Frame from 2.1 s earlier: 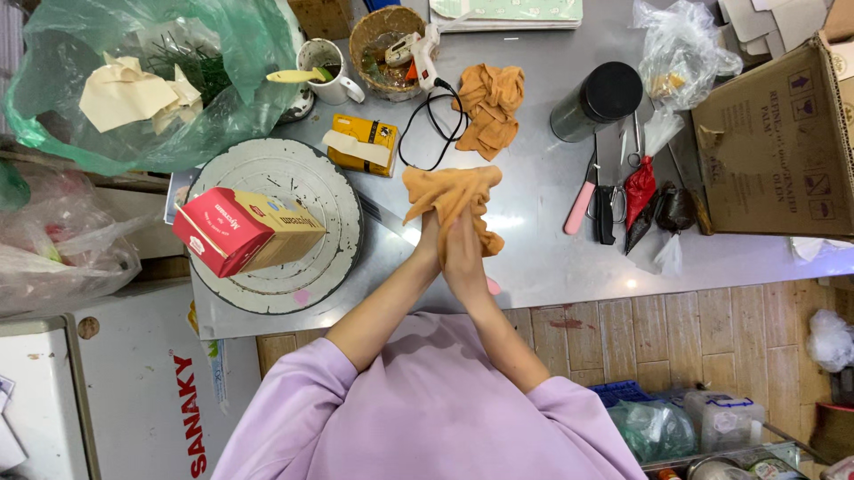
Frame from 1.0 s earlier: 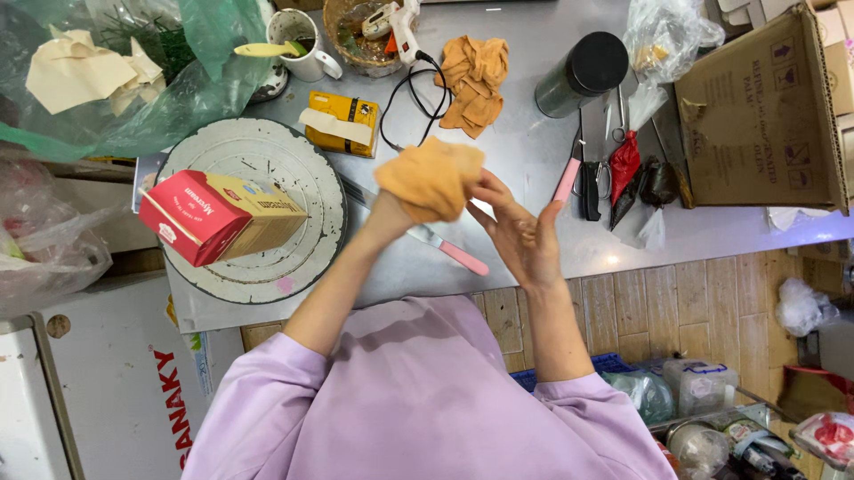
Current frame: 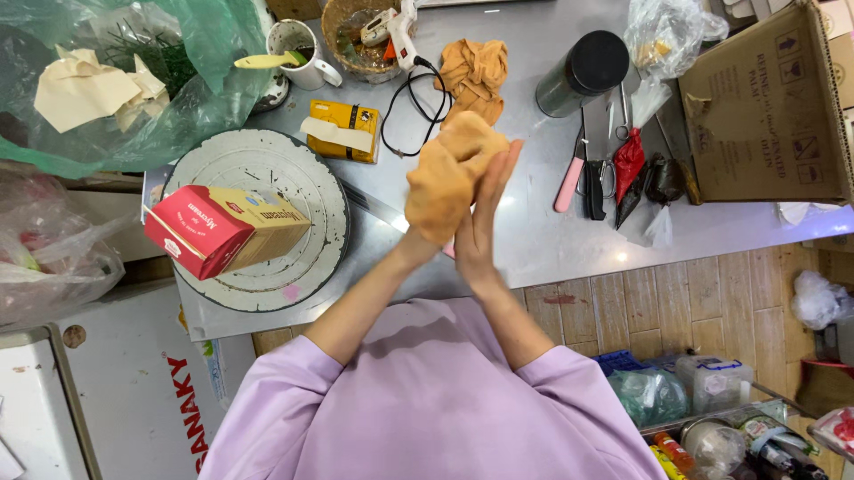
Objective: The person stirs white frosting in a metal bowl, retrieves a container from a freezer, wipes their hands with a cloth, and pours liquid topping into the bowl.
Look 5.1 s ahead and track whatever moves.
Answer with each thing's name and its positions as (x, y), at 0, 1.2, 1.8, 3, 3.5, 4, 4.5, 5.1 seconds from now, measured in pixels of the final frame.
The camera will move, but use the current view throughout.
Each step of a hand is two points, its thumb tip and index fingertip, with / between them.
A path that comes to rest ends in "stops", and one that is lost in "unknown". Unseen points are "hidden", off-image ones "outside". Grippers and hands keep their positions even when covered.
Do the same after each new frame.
orange wiping cloth: (451, 173) (444, 198) (463, 229) (456, 212) (445, 223) (440, 246) (433, 244) (486, 215)
left hand: (471, 203)/(465, 173) (478, 242)/(477, 207) (484, 227)/(474, 178) (462, 218)/(461, 173) (456, 216)/(456, 210) (424, 238)/(451, 231) (388, 215)/(413, 218) (382, 215)/(384, 207)
right hand: (462, 198)/(515, 151) (561, 201)/(490, 145) (556, 242)/(499, 168) (605, 295)/(583, 186) (513, 336)/(548, 247) (527, 215)/(475, 172) (499, 235)/(487, 234) (586, 218)/(595, 228)

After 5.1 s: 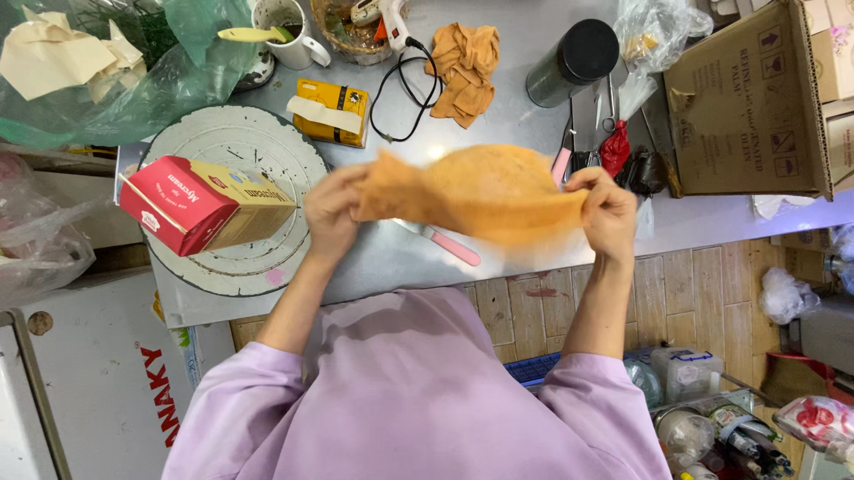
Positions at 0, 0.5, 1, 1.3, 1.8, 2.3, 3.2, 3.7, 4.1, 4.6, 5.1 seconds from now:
orange wiping cloth: (478, 193) (455, 198) (440, 182) (420, 200) (422, 214) (462, 170) (444, 138) stops
left hand: (371, 194)/(374, 185) (361, 155)/(385, 155) (478, 223)/(467, 175) (420, 191)/(422, 147) (423, 191)/(412, 162) (450, 218)/(455, 174) (205, 429)/(197, 414) outside outside outside outside
right hand: (575, 203)/(583, 213) (597, 176)/(537, 164) (491, 197)/(460, 181) (437, 235)/(436, 176) (375, 265)/(381, 203) (482, 181)/(464, 164) (330, 304)/(332, 283) outside outside outside outside

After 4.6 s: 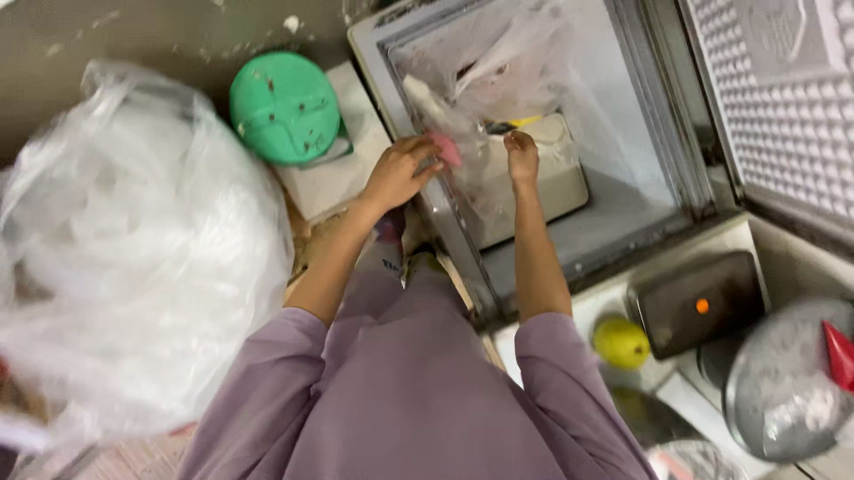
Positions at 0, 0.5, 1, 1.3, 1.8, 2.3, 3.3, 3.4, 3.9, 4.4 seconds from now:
white and red topping carton: hidden hidden (519, 58) (515, 58) (536, 38) (550, 238) (578, 461) (584, 458) (585, 439) (574, 428)
bunch of clear plastic piping bags: (496, 93) (501, 87) (493, 114) (501, 111) stops
left hand: (437, 169)/(439, 152) (451, 87)/(453, 76) (454, 84)/(455, 74) (453, 84)/(450, 76) (458, 84)/(456, 70) (514, 246)/(541, 201) (533, 440)/(578, 451) (534, 437)/(581, 443) (547, 407)/(590, 410) (542, 418)/(588, 420)
right hand: (506, 135)/(509, 131) (478, 66)/(482, 56) (519, 81)/(527, 86) (519, 61)/(529, 67) (547, 48)/(550, 69) (549, 255)/(550, 279) outside/(589, 471) outside/(590, 469) (570, 479)/outside (576, 448)/(571, 465)

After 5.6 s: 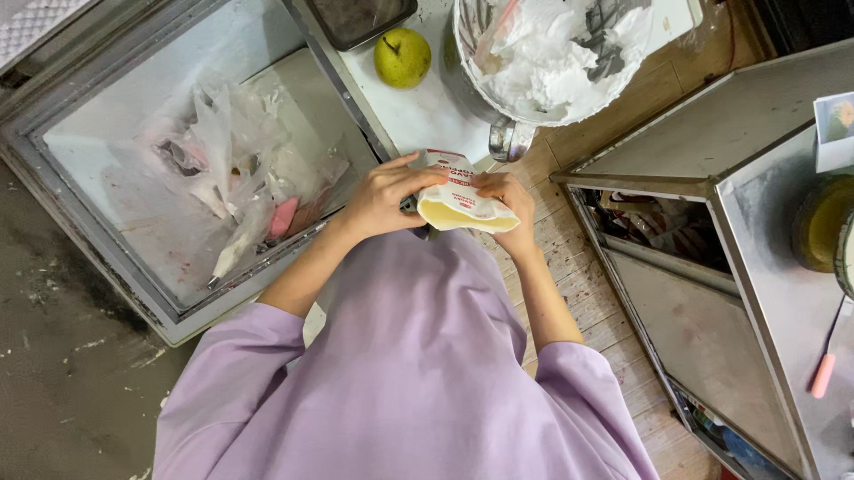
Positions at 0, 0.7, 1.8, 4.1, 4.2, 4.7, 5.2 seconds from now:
white and red topping carton: (458, 197) (492, 219) outside outside outside outside outside
pink frosting spatula: (495, 31) (495, 31) outside (505, 39) stops
left hand: (429, 213)/(444, 175) (464, 238)/(477, 187) outside outside outside outside outside
right hand: (464, 208)/(483, 190) (480, 233)/(500, 195) outside unknown

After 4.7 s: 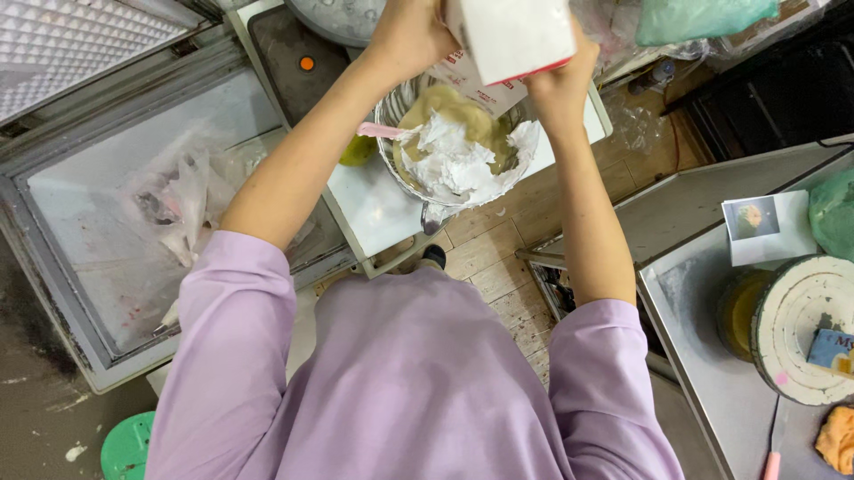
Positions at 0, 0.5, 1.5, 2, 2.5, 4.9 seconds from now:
white and red topping carton: (504, 47) (491, 47) (486, 59) (492, 73) (514, 65) (524, 64)
left hand: (469, 37)/(469, 2) (467, 91)/outside (476, 20)/(474, 1) unknown
right hand: (519, 48)/(525, 27) (498, 88)/outside (523, 27)/(525, 9) (488, 57)/(514, 12) (540, 43)/(538, 34) (525, 65)/(550, 63)

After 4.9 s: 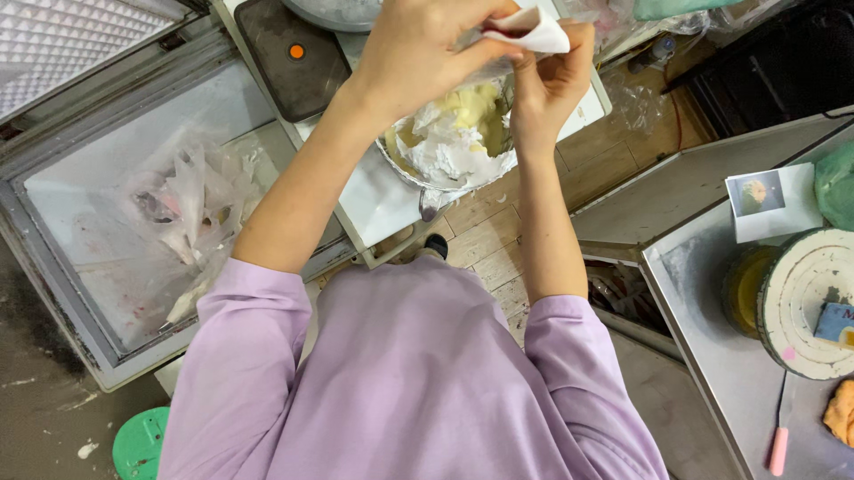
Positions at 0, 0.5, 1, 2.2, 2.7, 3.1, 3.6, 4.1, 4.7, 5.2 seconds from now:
white and red topping carton: (514, 40) (496, 46) (504, 38) (513, 50) (517, 55) (516, 57) (512, 57) (512, 33) (528, 21) (514, 15)
right hand: (516, 42)/(542, 39) (534, 29)/(535, 7) (520, 36)/(521, 16) (518, 55)/(521, 42) (514, 59)/(520, 47) (503, 66)/(509, 59) (500, 72)/(503, 60) (486, 60)/(499, 40) (490, 56)/(501, 42) (490, 52)/(503, 45)

